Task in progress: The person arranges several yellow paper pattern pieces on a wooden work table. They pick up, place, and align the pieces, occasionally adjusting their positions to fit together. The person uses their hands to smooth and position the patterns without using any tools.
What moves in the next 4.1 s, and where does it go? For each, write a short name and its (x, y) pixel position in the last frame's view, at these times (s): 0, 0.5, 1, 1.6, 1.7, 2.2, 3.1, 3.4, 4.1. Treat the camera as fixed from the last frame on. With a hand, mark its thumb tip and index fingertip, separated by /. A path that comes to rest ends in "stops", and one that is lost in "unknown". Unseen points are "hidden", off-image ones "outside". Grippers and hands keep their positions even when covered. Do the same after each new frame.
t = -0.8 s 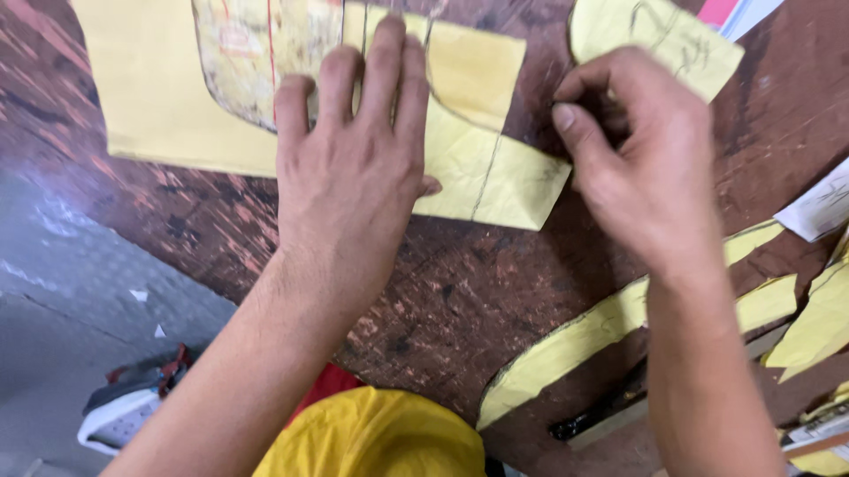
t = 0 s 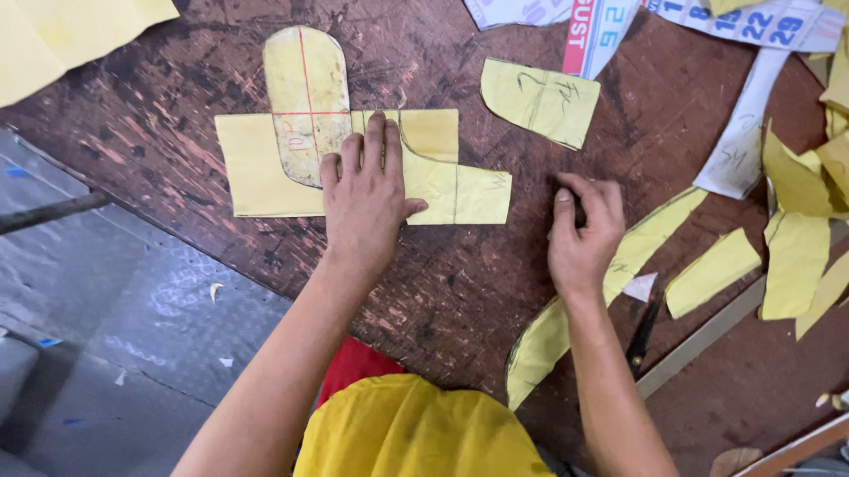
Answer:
small yellow paper pattern piece with one rounded end: (540, 102) (544, 99) (549, 100) (528, 137) stops
left hand: (420, 210)/(386, 122) (423, 211)/(388, 122) (418, 213)/(384, 124) (411, 210)/(381, 124) (408, 213)/(382, 126) (322, 154)/(323, 104) (296, 182)/(296, 108) (298, 185)/(305, 112) (297, 181)/(318, 121)
right hand: (559, 161)/(559, 142) (590, 123)/(622, 105) (595, 116)/(599, 122) (418, 191)/(412, 166) (414, 190)/(411, 164) (412, 186)/(411, 160) (400, 188)/(394, 162) (397, 192)/(391, 166) (399, 187)/(394, 157)

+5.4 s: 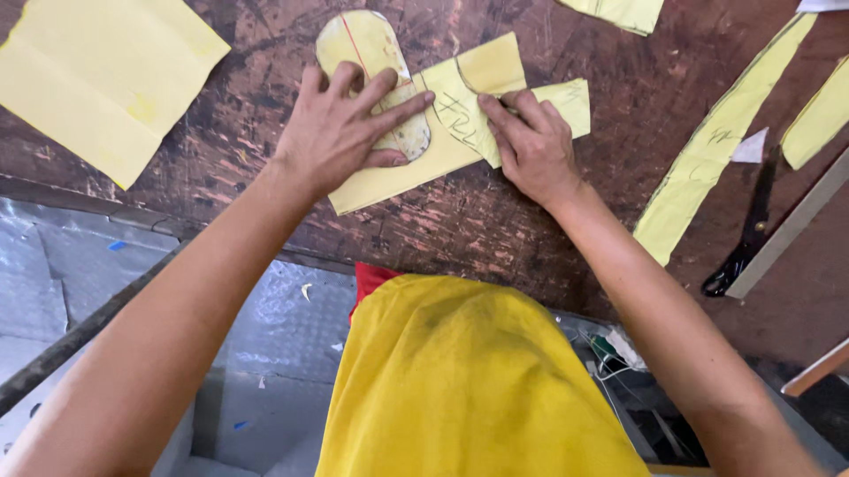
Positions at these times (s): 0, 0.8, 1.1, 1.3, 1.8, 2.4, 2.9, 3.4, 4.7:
left hand: (401, 162)/(430, 92) (399, 157)/(407, 83) (401, 161)/(427, 90) (400, 161)/(428, 94) (399, 163)/(430, 95) (380, 115)/(369, 78) (406, 149)/(391, 103) (404, 150)/(391, 103) (431, 107)/(524, 16)

